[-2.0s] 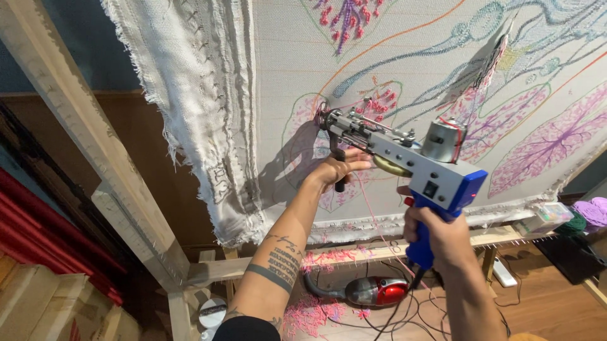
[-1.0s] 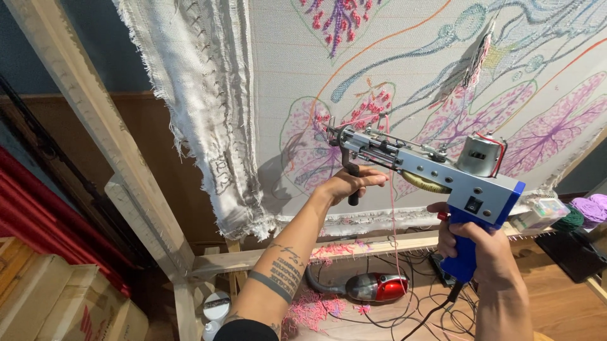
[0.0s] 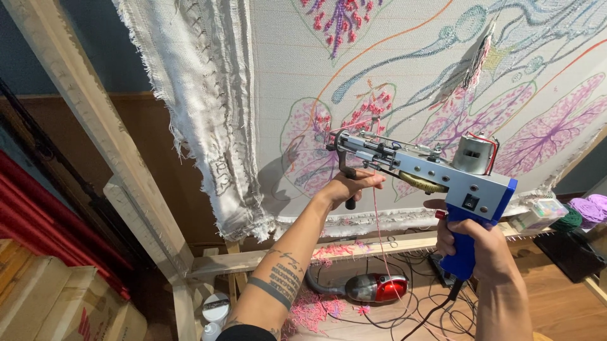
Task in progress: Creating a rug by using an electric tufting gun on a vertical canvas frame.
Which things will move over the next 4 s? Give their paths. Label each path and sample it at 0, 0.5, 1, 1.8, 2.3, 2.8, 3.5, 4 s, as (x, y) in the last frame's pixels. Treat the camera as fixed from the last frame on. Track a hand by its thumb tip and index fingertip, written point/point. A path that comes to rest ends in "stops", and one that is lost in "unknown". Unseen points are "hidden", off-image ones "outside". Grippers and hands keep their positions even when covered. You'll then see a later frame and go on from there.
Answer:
blue and silver tufting gun: (431, 171) (419, 164) (407, 156) (379, 152) (388, 145) (426, 169) (405, 179) (330, 182)
pink yarn strand: (377, 220) (368, 220) (378, 205) (356, 203) (358, 199) (392, 206) (380, 249) (355, 265)
left hand: (380, 179)/(383, 182) (371, 184)/(369, 184) (370, 175)/(366, 177) (352, 157)/(351, 153) (358, 152)/(356, 148) (382, 173)/(385, 165) (362, 197)/(363, 191) (287, 203)/(294, 205)
right hand: (454, 229)/(429, 204) (439, 220)/(419, 198) (423, 208)/(407, 189) (379, 197)/(373, 184) (387, 191)/(382, 178) (445, 228)/(427, 202) (448, 220)/(423, 209) (417, 125)/(362, 149)

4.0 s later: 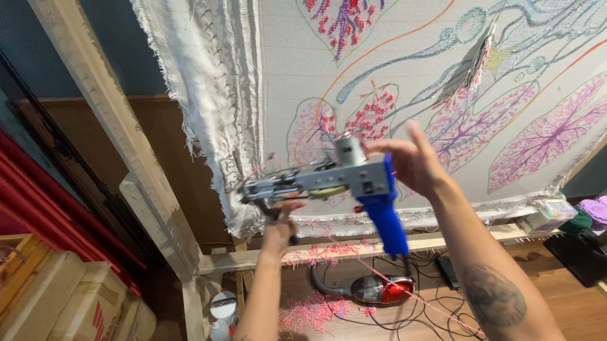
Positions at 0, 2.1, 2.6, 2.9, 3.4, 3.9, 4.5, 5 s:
blue and silver tufting gun: (332, 178) (312, 272) (261, 210) (176, 209) (224, 216) (226, 227) (242, 226) (267, 197)
pink yarn strand: (356, 258) (306, 200) (351, 258) (383, 261) (226, 252) (280, 224) (339, 193) (256, 295)
left hand: (290, 197)/(297, 200) (258, 300)/(266, 295) (221, 230)/(228, 237) (148, 234)/(143, 232) (192, 240)/(186, 245) (188, 255)/(188, 253) (195, 245)/(197, 252) (228, 225)/(230, 221)
right hand: (413, 121)/(362, 145) (311, 195)/(304, 195) (361, 264)/(371, 273) (499, 273)/(503, 289) (423, 29)/(401, 38) unknown

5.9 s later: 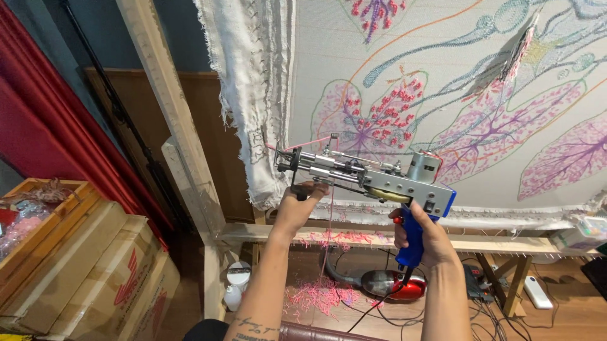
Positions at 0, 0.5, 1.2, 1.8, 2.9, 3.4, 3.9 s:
blue and silver tufting gun: (377, 181) (400, 191) (408, 208) (416, 207) (410, 204) stops
pink yarn strand: (329, 227) (338, 246) (336, 261) (351, 264) (333, 254) stops
left hand: (327, 191)/(324, 190) (347, 204)/(338, 197) (351, 220)/(348, 208) (355, 222)/(361, 218) (348, 216)/(353, 213) (348, 211)/(353, 212) (344, 208)/(352, 208)
right hand: (417, 204)/(395, 217) (441, 218)/(416, 229) (449, 238)/(427, 246) (458, 238)/(435, 246) (448, 250)/(416, 238) (444, 245)/(417, 241) (442, 245)/(414, 239)

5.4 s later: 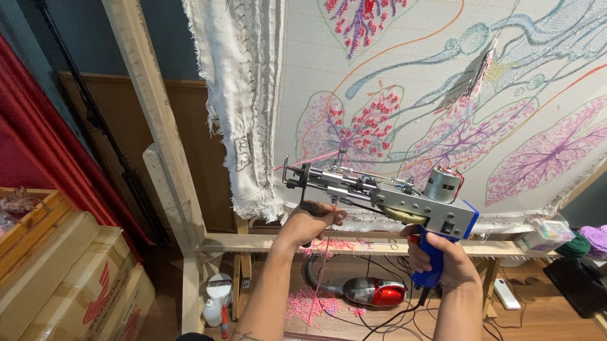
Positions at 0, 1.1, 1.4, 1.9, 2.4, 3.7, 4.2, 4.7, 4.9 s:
blue and silver tufting gun: (395, 199) (396, 194) (398, 194) (398, 187) (401, 163) (398, 134) (386, 121) (378, 108) (382, 109)
pink yarn strand: (327, 246) (324, 246) (324, 246) (328, 236) (333, 217) (343, 186) (340, 178) (339, 169) (338, 169)
left hand: (344, 213)/(341, 220) (338, 209)/(343, 211) (340, 209)/(344, 212) (351, 189)/(347, 196) (351, 175)/(347, 172) (348, 141)/(347, 150) (345, 128)/(346, 133) (345, 116)/(345, 127) (346, 118)/(349, 124)
right hand: (429, 237)/(405, 233) (429, 231)/(407, 227) (431, 231)/(409, 227) (428, 221)/(410, 217) (417, 192)/(412, 193) (403, 177)/(398, 162) (388, 154)/(383, 144) (382, 141)/(379, 133) (386, 142)/(382, 132)

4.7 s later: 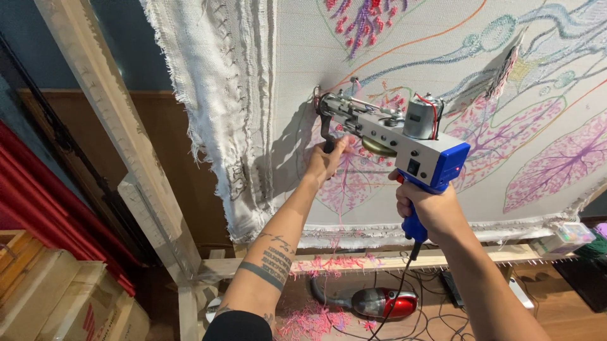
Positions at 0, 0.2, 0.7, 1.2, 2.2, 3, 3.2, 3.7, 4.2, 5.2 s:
blue and silver tufting gun: (389, 137) (394, 139) (440, 148) (467, 161) (474, 163) (470, 164) (486, 168) (485, 171) (436, 161) (387, 149)
pink yarn strand: (341, 204) (340, 202) (359, 221) (372, 229) (369, 228) (367, 231) (370, 231) (370, 236) (356, 227) (343, 211)
left hand: (346, 140)/(346, 152) (348, 142)/(351, 148) (370, 165)/(372, 170) (384, 178)/(387, 179) (379, 177)/(380, 181) (383, 180)/(380, 184) (384, 179)/(384, 178) (382, 190)/(380, 195) (371, 187)/(365, 191) (351, 156)/(348, 155)
right hand: (399, 191)/(395, 179) (404, 191)/(399, 178) (460, 211)/(445, 188) (502, 229)/(475, 202) (503, 239)/(473, 206) (501, 239)/(468, 206) (513, 242)/(481, 208) (510, 245)/(480, 212) (463, 227)/(440, 201) (392, 205)/(388, 189)

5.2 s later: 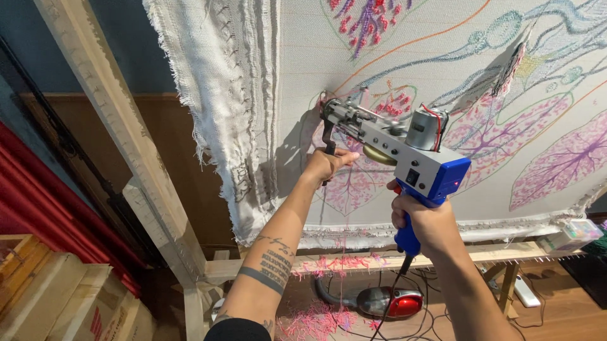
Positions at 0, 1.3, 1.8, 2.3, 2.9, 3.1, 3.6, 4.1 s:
blue and silver tufting gun: (391, 148) (475, 155) (484, 166) (469, 169) (444, 169) (440, 167) (432, 162) (414, 152)
pink yarn strand: (346, 210) (371, 226) (402, 219) (394, 224) (367, 228) (365, 228) (364, 226) (360, 214)
left hand: (355, 155)/(351, 154) (388, 157)/(376, 171) (327, 120)/(323, 117) (319, 135)/(318, 139) (384, 177)/(390, 177) (384, 179)/(384, 184) (379, 180)/(376, 183) (378, 160)/(367, 161)
right hand: (397, 205)/(392, 188) (496, 229)/(470, 198) (504, 239)/(479, 206) (494, 241)/(468, 210) (473, 242)/(449, 208) (468, 237)/(445, 206) (459, 232)/(438, 202) (425, 213)/(421, 194)

